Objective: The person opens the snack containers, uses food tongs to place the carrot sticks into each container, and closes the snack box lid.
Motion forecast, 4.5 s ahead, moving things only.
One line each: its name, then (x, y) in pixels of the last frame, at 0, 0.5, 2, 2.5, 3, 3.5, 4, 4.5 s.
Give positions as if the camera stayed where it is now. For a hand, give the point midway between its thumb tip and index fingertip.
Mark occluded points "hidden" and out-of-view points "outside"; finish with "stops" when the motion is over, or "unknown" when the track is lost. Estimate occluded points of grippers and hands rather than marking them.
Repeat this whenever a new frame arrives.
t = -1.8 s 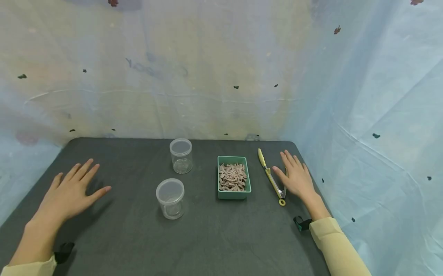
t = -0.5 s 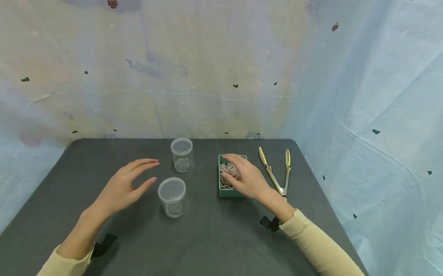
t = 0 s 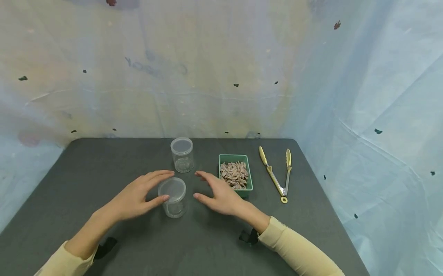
right hand: (191, 184) (175, 197) (175, 201) (175, 200) (175, 201) (176, 200) (177, 197) (177, 197)

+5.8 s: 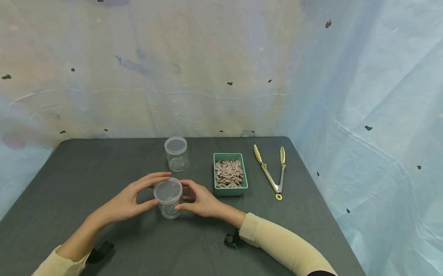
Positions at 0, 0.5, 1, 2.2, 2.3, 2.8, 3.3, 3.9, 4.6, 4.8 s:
clear round plastic lid: (167, 189) (167, 189) (168, 189) (167, 189) (167, 189) (167, 189) (166, 187) (140, 180) (138, 200) (138, 201)
left hand: (161, 190) (162, 193) (163, 192) (164, 191) (164, 192) (165, 194) (165, 192) (137, 185) (136, 204) (135, 205)

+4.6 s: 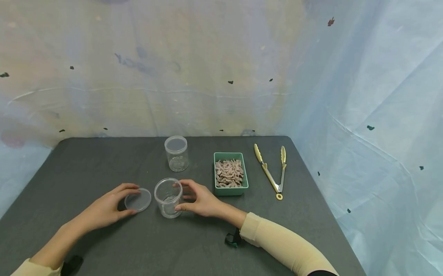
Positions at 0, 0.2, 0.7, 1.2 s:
left hand: (136, 203) (135, 204) (136, 185) (155, 152)
right hand: (173, 197) (173, 197) (175, 189) (186, 151)

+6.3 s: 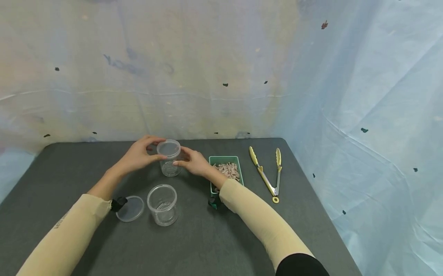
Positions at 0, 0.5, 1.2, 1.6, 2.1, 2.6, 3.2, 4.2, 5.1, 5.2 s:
clear round plastic lid: (168, 148) (168, 148) (168, 148) (168, 148) (168, 148) (168, 148) (161, 142) (131, 166) (133, 174) (133, 174)
left hand: (162, 149) (163, 148) (164, 148) (165, 149) (165, 149) (166, 148) (158, 143) (128, 167) (130, 176) (130, 175)

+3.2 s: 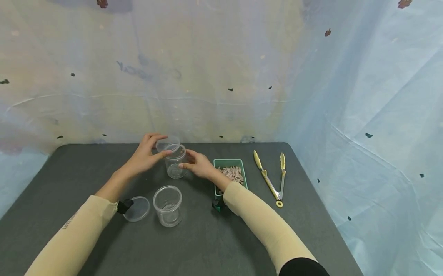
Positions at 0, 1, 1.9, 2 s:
clear round plastic lid: (167, 144) (138, 167) (140, 175) (140, 175)
left hand: (165, 145) (135, 168) (137, 177) (137, 176)

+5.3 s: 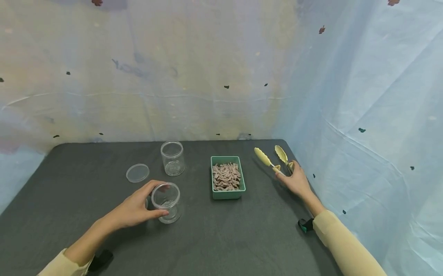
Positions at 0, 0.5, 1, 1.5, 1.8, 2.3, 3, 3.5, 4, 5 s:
yellow-tipped metal tongs: (281, 167) (277, 164) (266, 167) (255, 170) (252, 170) (251, 168) (251, 167) (252, 169) (255, 169) (259, 166)
bunch of brown snack sticks: hidden hidden hidden hidden hidden hidden hidden hidden (229, 173) (227, 164)
right hand: (281, 167) (276, 166) (265, 170) (254, 173) (250, 173) (250, 171) (250, 173) (251, 173) (253, 174) (259, 171)

